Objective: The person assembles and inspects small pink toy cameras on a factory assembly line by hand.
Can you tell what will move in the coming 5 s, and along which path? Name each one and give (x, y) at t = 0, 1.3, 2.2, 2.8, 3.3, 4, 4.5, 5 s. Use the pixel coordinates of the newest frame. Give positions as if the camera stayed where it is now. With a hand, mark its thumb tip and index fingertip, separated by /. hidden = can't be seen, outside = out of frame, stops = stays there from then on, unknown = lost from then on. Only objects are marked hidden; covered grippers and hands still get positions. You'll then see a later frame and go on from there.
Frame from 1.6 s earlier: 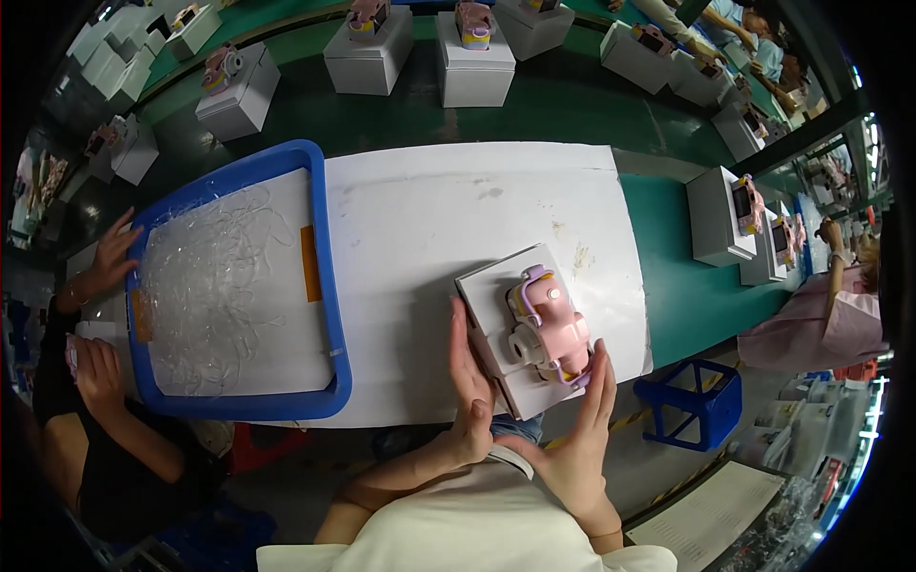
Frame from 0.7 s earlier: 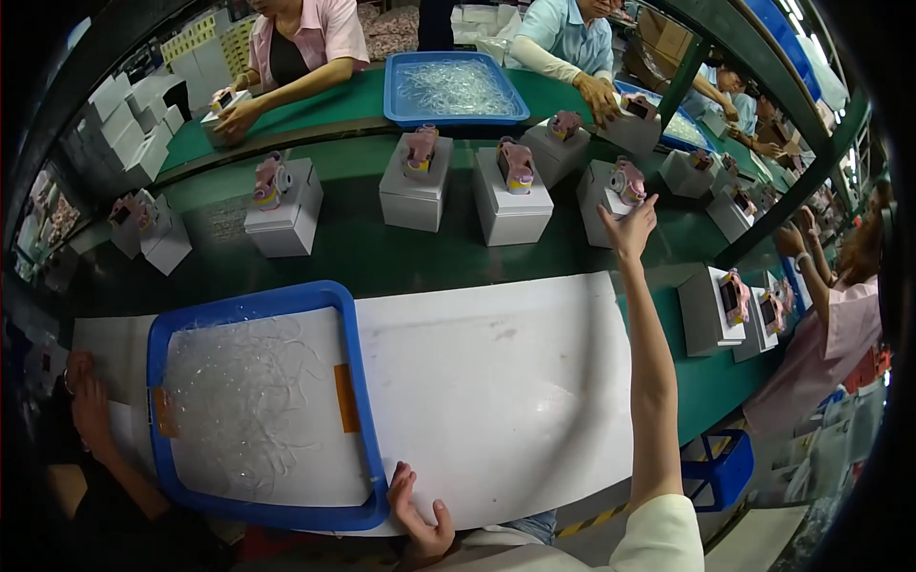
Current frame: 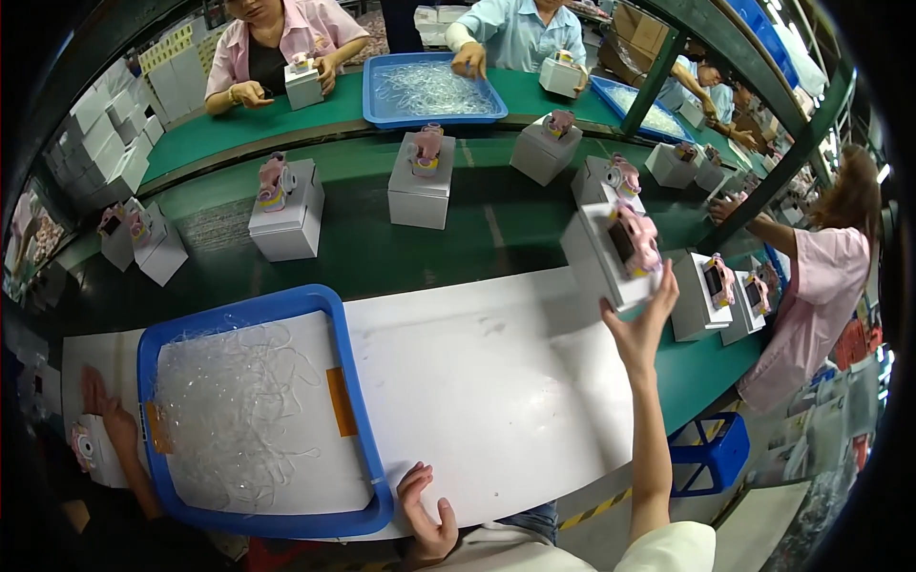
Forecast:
white box with pink toy camera: (613, 250) (640, 316) stops
white box with pink toy camera: (421, 176) (475, 211) (452, 478) (452, 478) (452, 478) (452, 478) (471, 436) outside
clear elastic band: hidden hidden hidden (128, 399) outside (454, 558) (437, 370) hidden
left hand: (446, 500)/(428, 479) (419, 509)/(400, 487) (209, 424)/(207, 418) (119, 389)/(121, 387) outside (208, 534)/(224, 544) (388, 389)/(385, 417) (362, 519)/(380, 527)
right hand: (604, 303)/(665, 261) (471, 250)/(534, 191) (587, 483)/(634, 427) (644, 484)/(655, 447) outside (767, 401)/(738, 460) (489, 348)/(496, 385) (494, 498)/(484, 523)

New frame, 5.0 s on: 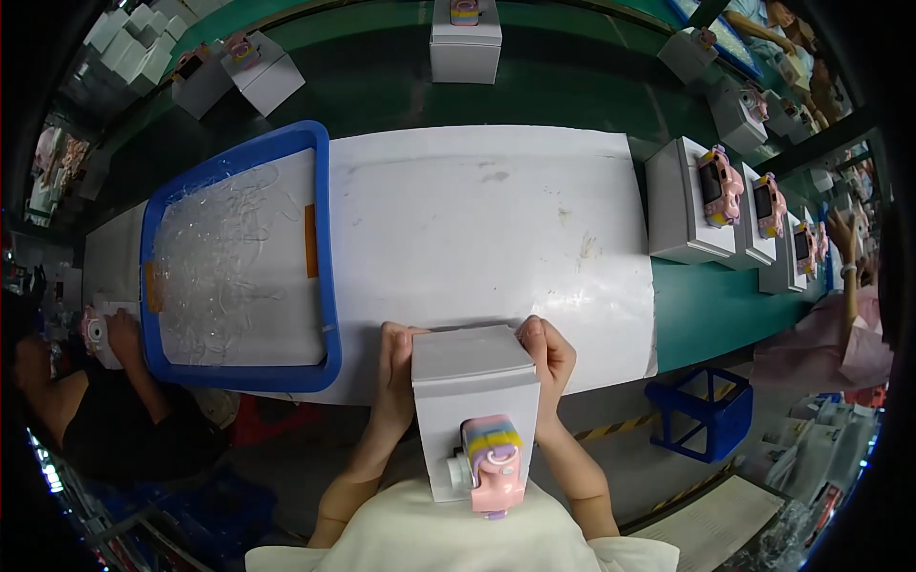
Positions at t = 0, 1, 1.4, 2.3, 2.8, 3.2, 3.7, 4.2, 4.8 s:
white box with pink toy camera: (475, 415) (473, 416) (463, 392) (463, 384) (467, 387) (462, 381) stops
clear elastic band: hidden hidden hidden hidden hidden hidden (469, 372) (467, 370) (464, 426)
left hand: (405, 333)/(419, 350) (436, 427)/(414, 374) (426, 350)/(404, 333) (426, 332)/(398, 323) (444, 406)/(420, 379) (456, 432)/(414, 392) (465, 425)/(414, 387) (458, 420)/(412, 369) (413, 361)/(399, 348)
right hand: (536, 328)/(520, 357) (516, 421)/(538, 433) (496, 413)/(522, 361) (479, 431)/(505, 381) (473, 445)/(508, 416) (471, 443)/(506, 414) (465, 423)/(503, 386) (493, 409)/(511, 388) (511, 373)/(511, 387)

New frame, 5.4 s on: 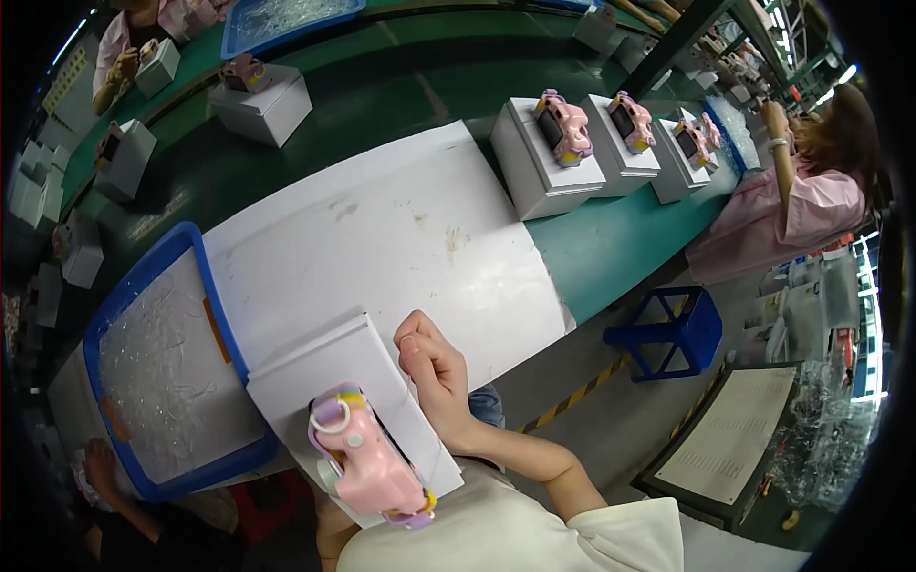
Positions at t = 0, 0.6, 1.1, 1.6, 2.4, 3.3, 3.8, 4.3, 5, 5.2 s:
white box with pink toy camera: (358, 426) (379, 356) (392, 298) (438, 57) (519, 58) stops
white box with pink toy camera: (262, 100) (262, 100) (262, 100) (262, 100) (283, 154) (356, 377) stops
clear elastic band: hidden hidden hidden hidden hidden hidden hidden (229, 438) (329, 483) (368, 508)
left hand: (360, 410)/(336, 390) (305, 375)/(282, 342) (352, 396)/(315, 359) (355, 413)/(345, 392) (345, 418)/(337, 399) (231, 415)/(205, 388) (145, 392)/(145, 392) (229, 431)/(226, 437) (365, 488)/(340, 465) (375, 524)/(360, 505)
right hand: (403, 347)/(396, 368) (448, 325)/(442, 299) (412, 373)/(477, 295) (430, 78)/(486, 46) (362, 207)/(364, 114) (463, 324)/(440, 263) (486, 322)/(469, 284) (473, 356)/(457, 304) (338, 478)/(331, 473) (374, 499)/(381, 503)

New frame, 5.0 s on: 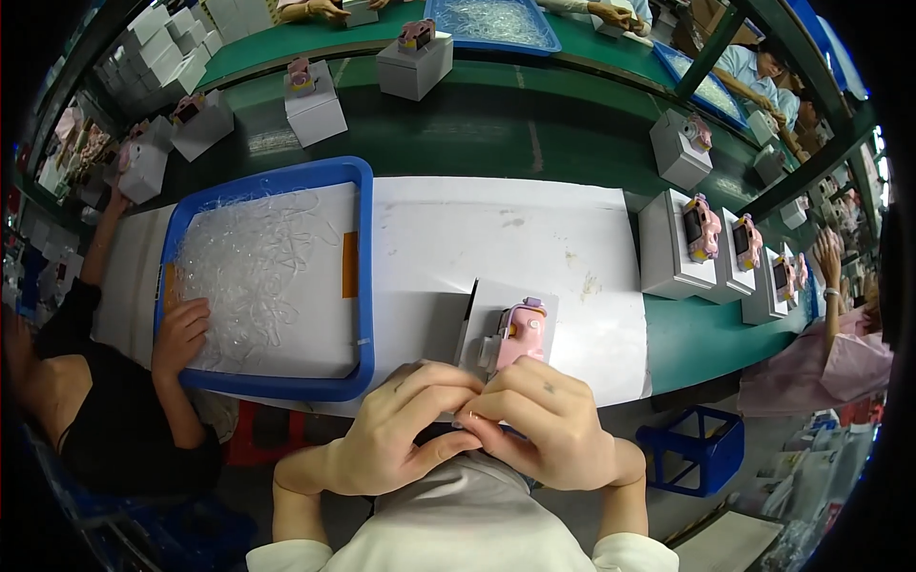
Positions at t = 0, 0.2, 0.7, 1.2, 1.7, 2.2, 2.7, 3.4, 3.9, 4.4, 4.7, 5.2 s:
white box with pink toy camera: (510, 332) (510, 332) (510, 332) (510, 332) (496, 349) (473, 447) (486, 428) (492, 393) (497, 365) (501, 353) (502, 353) (498, 362)
clear elastic band: (458, 419) (475, 456) (514, 479) (522, 350) (510, 279) hidden hidden hidden hidden (511, 325) (517, 333) (511, 350)
left hand: (484, 436)/(474, 407) (474, 472)/(470, 450) (442, 497)/(456, 482) (392, 365)/(386, 369) (469, 258)/(465, 270) (410, 371)/(445, 385) (431, 365)/(424, 371) (480, 357)/(455, 350) (520, 390)/(492, 340) (521, 368)/(495, 320) (527, 371)/(493, 338) (525, 390)/(472, 361)
right hand: (475, 416)/(474, 408) (484, 449)/(489, 455) (602, 497)/(599, 497) (716, 336)/(703, 370) (544, 291)/(547, 304) (529, 393)/(537, 401) (521, 415)/(547, 400) (520, 404)/(546, 352) (514, 369)/(538, 322) (522, 339)/(536, 306) (532, 347)/(555, 319) (529, 363)/(564, 337)

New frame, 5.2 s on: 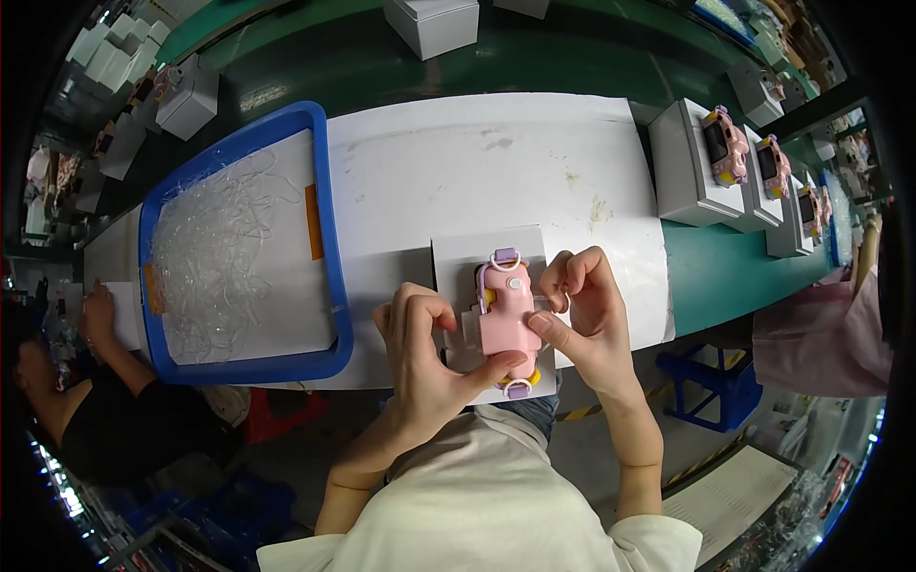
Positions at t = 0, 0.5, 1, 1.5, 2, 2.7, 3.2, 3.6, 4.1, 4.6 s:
white box with pink toy camera: (495, 315) (495, 322) (482, 315) (505, 346) (509, 281) (519, 266) (489, 25) (514, 27) stops
white box with pink toy camera: (431, 21) (431, 21) (431, 21) (431, 21) (431, 21) (431, 21) (431, 21) outside outside (478, 338)
clear elastic band: (504, 309) (501, 315) (495, 306) (506, 285) (517, 266) hidden hidden hidden hidden hidden
left hand: (525, 356)/(458, 325) (456, 322)/(431, 316) (387, 285)/(421, 289) (415, 336)/(423, 307) (427, 292)/(424, 253) (483, 321)/(452, 271) (433, 333)/(417, 296) (425, 340)/(420, 316) (424, 330)/(425, 309) (378, 293)/(434, 268)
right hand: (527, 325)/(569, 291) (552, 299)/(563, 302) (568, 270)/(557, 284) (538, 282)/(520, 268) (574, 250)/(558, 235) (496, 348)/(596, 282) (475, 51)/(540, 19) (564, 31)/(609, 17) (650, 49)/(715, 37) (544, 357)/(539, 259)

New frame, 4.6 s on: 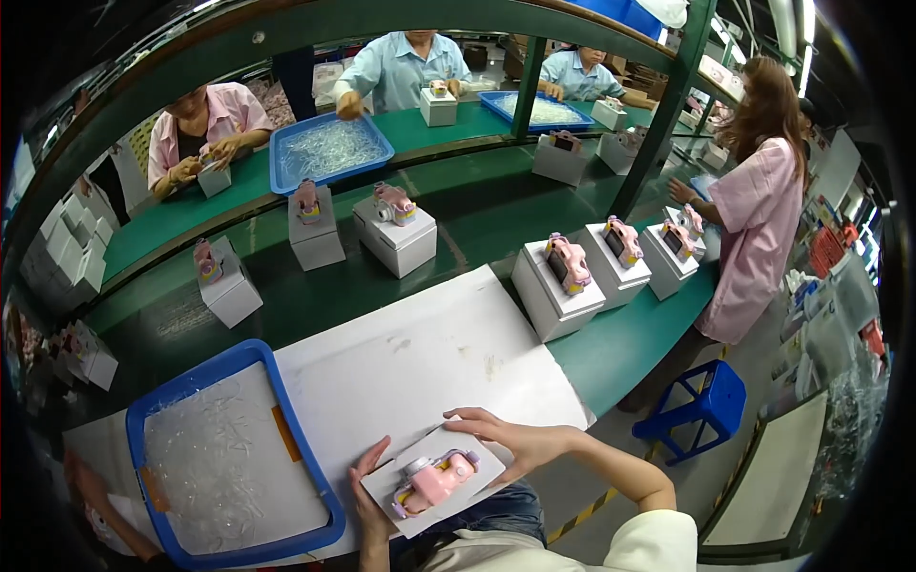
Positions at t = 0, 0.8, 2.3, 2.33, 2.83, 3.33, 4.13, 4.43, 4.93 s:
white box with pink toy camera: (432, 482) (380, 431) stops
clear elastic band: hidden hidden hidden hidden hidden (159, 389) (354, 571) outside outside
left hand: (350, 473)/(385, 447) (194, 413)/(180, 394) (237, 429)/(231, 414) (239, 431)/(234, 416) (220, 434)/(218, 421) (155, 405)/(161, 397) outside outside outside
right hand: (488, 477)/(452, 415) (470, 421)/(454, 407) (542, 454)/(528, 451) (540, 456)/(526, 453) (540, 457)/(526, 454) (547, 437)/(535, 434) outside/(336, 563) outside/(363, 571) outside/(358, 570)

